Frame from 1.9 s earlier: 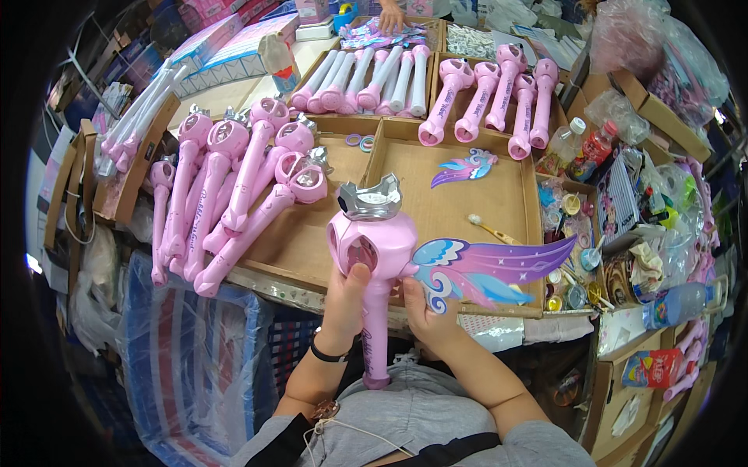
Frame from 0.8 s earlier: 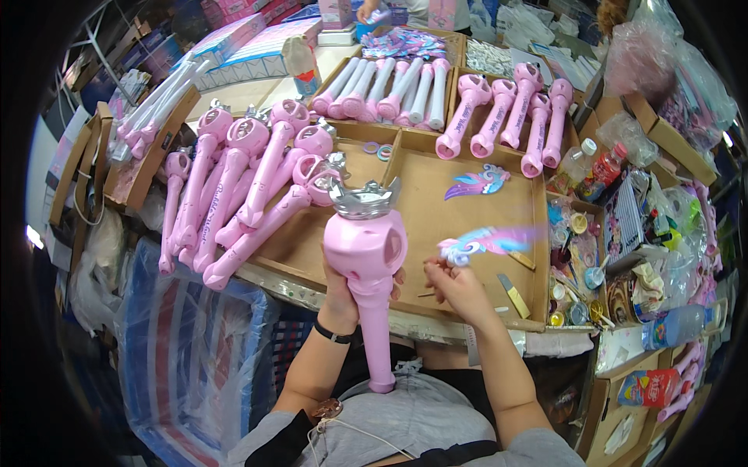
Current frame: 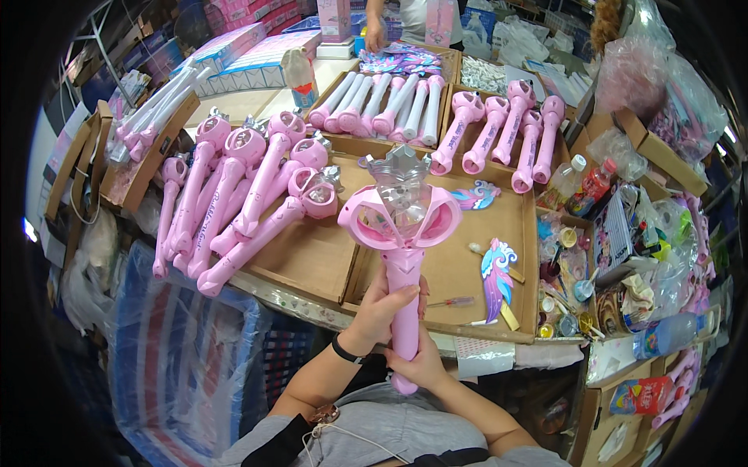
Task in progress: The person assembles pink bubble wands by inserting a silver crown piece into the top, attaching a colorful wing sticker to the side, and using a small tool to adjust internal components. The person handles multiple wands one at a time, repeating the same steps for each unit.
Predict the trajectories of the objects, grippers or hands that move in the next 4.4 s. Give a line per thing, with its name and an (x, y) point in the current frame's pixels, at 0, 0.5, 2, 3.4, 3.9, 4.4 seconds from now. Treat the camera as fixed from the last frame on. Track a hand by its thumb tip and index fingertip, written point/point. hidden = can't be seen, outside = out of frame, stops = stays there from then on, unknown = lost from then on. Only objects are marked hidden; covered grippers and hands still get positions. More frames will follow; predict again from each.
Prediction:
pink bubble wand with silver crown: (403, 266) (388, 273) (337, 294) (377, 322) (364, 295) (370, 221)
left hand: (413, 290)/(414, 264) (375, 284)/(407, 253) (264, 294)/(338, 246) (386, 383)/(335, 284) (366, 356)/(323, 258) (342, 248)/(334, 195)
right hand: (385, 354)/(395, 327) (390, 356)/(407, 326) (455, 307)/(457, 294) (475, 317)/(471, 319) (466, 296)/(454, 315) (408, 341)/(424, 298)

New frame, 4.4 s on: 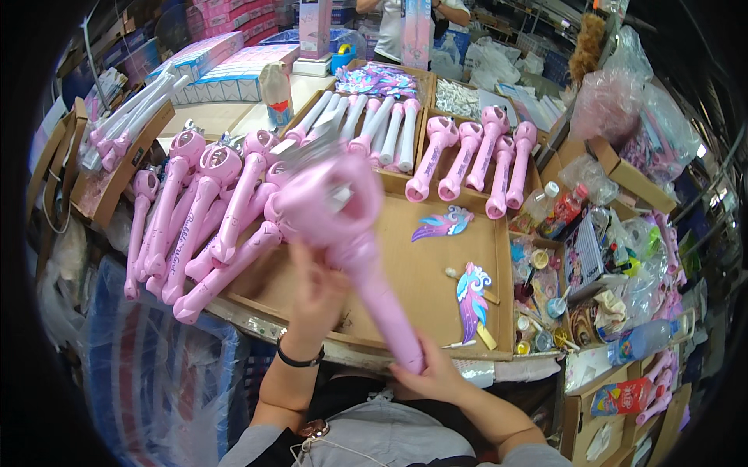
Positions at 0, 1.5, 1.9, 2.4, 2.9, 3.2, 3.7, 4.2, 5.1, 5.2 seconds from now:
pink bubble wand with silver crown: (354, 251) (453, 136) stops
pink bubble wand with silver crown: (242, 193) (245, 188) (327, 274) (336, 327) (349, 329) (346, 330) (337, 323) (346, 325) (343, 328) (331, 321)
small red-handled screwdriver: hidden (397, 333) (403, 331) (451, 316) (411, 358) (413, 349) (417, 354) (412, 355) (412, 357) (417, 361)
left hand: (330, 280)/(318, 225) (253, 225)/(240, 209) (324, 311)/(333, 278) (311, 312)/(343, 294) (356, 328)/(337, 286) (365, 335)/(319, 284) (324, 315)/(330, 289) (351, 329)/(326, 287) (349, 333)/(311, 290) (319, 310)/(308, 281)
right hand: (392, 365)/(405, 324) (555, 463)/outside (437, 347)/(430, 342) (458, 335)/(459, 324) (433, 364)/(432, 352) (427, 358)/(426, 346) (431, 363)/(436, 350) (426, 363)/(430, 352) (422, 368)/(425, 358) (421, 367)/(426, 356)

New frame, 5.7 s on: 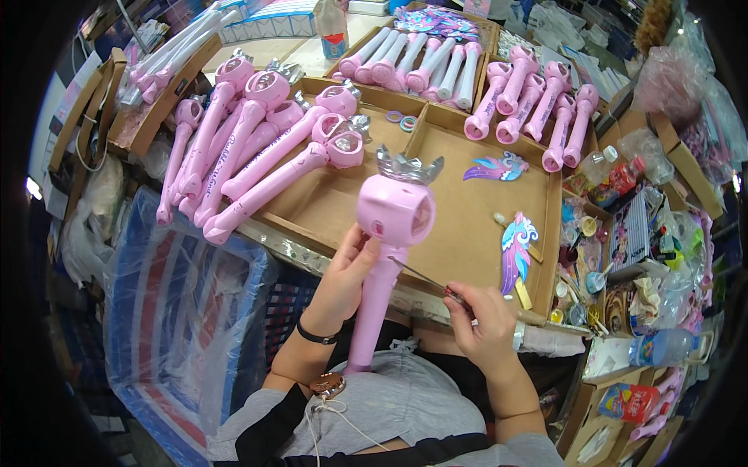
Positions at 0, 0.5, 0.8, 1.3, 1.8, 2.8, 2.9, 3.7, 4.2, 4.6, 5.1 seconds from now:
pink bubble wand with silver crown: (386, 257) (397, 264) (404, 266) (409, 269) (367, 257) (384, 260) (383, 259) (404, 275) (395, 313) (385, 341) (367, 221)
small red-handled screwdriver: (441, 286) (457, 288) (462, 292) (464, 292) (441, 288) (453, 280) (450, 280) (451, 295) (447, 300) (445, 303) (441, 308)
left hand: (371, 239)/(381, 218) (413, 282)/(389, 218) (418, 280)/(392, 218) (423, 282)/(398, 222) (325, 224)/(389, 227) (390, 265)/(373, 216) (389, 265)/(374, 216) (410, 309)/(384, 245) (394, 329)/(389, 267) (382, 348)/(393, 294) (309, 220)/(393, 200)
right hand: (450, 301)/(454, 286) (464, 295)/(465, 288) (467, 297)/(470, 292) (475, 287)/(465, 301) (446, 299)/(455, 287) (455, 290)/(462, 283) (454, 292)/(461, 282) (451, 304)/(443, 309) (444, 327)/(446, 349) (432, 340)/(442, 363) (396, 339)/(430, 313)

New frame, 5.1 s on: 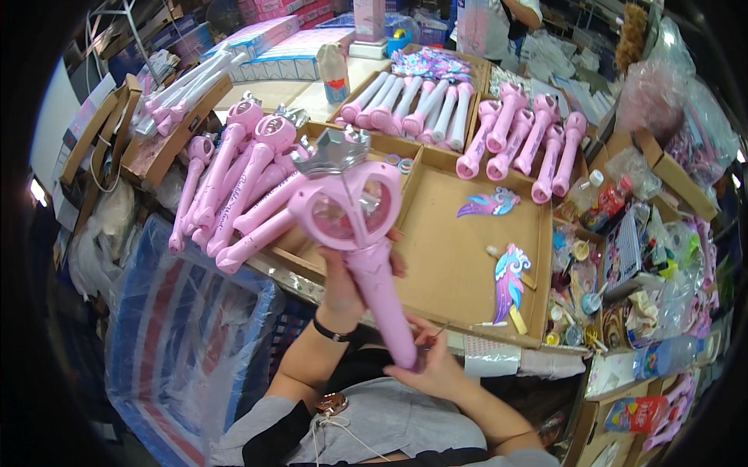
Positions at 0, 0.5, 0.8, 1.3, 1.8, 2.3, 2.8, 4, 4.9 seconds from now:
pink bubble wand with silver crown: (366, 255) (415, 263) (396, 274) (408, 272) (408, 273) (409, 282) (411, 294) (371, 294) (372, 289)
small red-handled screwdriver: (437, 334) hidden hidden hidden hidden (475, 328) (476, 326) (495, 338) hidden
left hand: (314, 252)/(389, 236) (425, 290)/(420, 259) (355, 259)/(412, 239) (408, 276)/(421, 254) (422, 299)/(423, 264) (428, 305)/(379, 242) (431, 320)/(395, 259) (373, 318)/(344, 253) (320, 248)/(387, 218)
right hand: (395, 363)/(426, 339) (392, 355)/(420, 344) (391, 367)/(417, 356) (395, 367)/(418, 359) (396, 367)/(420, 359) (474, 339)/(479, 329) (483, 334)/(487, 323) (460, 366)/(477, 352) (389, 374)/(418, 356)

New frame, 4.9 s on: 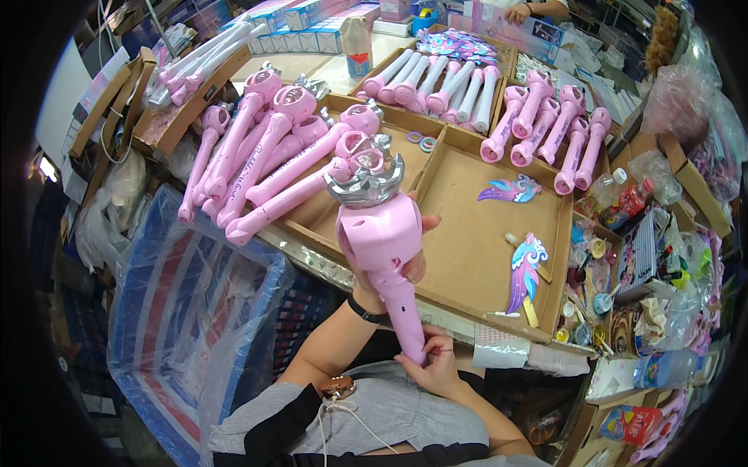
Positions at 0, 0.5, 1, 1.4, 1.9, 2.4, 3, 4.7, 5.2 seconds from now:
pink bubble wand with silver crown: (387, 269) (384, 266) (398, 275) (367, 269) (376, 257) (399, 254) (408, 253) (391, 258) (402, 265)
purple and blue wing piece: (525, 271) (525, 271) (525, 271) (525, 271) (525, 271) (525, 271) (525, 271) (534, 206) (446, 252)
small red-handled screwdriver: hidden hidden (448, 335) (483, 290) (454, 295) (457, 290) (479, 274) (452, 286) (452, 286)
left hand: (336, 223)/(409, 195) (339, 224)/(404, 198) (332, 238)/(421, 214) (331, 247)/(400, 201) (324, 210)/(394, 215) (364, 218)/(397, 209) (425, 258)/(394, 195) (362, 214)/(428, 219) (375, 218)/(434, 227)
right hand: (396, 358)/(428, 342) (394, 358)/(428, 341) (404, 353)/(427, 338) (471, 303)/(469, 302) (457, 312)/(466, 297) (462, 305)/(471, 293) (492, 278)/(484, 278) (541, 240)/(529, 220) (444, 272)/(449, 269)

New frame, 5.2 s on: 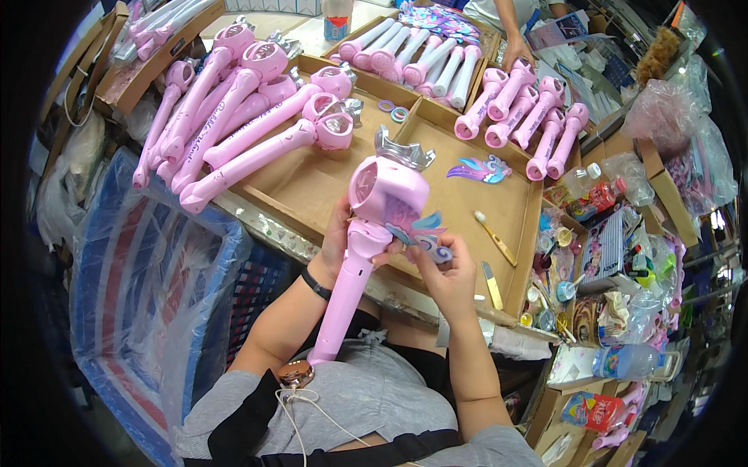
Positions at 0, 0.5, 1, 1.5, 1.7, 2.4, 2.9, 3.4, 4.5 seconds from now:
pink bubble wand with silver crown: (368, 239) (377, 247) (387, 256) (398, 258) (389, 254) (391, 254) (396, 258) (391, 255) (400, 194)
purple and blue wing piece: (415, 228) (507, 240) (514, 254) (525, 267) (509, 237) (548, 258) (516, 259) (515, 259) (432, 227)
left hand: (341, 186)/(404, 200) (357, 192)/(406, 214) (369, 214)/(407, 242) (379, 214)/(417, 250) (368, 210)/(405, 236) (377, 214)/(418, 224) (414, 249)/(393, 204) (403, 245)/(387, 201) (394, 192)/(380, 160)
right hand: (412, 248)/(417, 246) (425, 241)/(414, 250) (442, 245)/(426, 262) (444, 252)/(430, 272) (444, 240)/(431, 263) (474, 235)/(454, 246) (435, 259)/(425, 259) (440, 264)/(431, 274) (375, 329)/(393, 296)

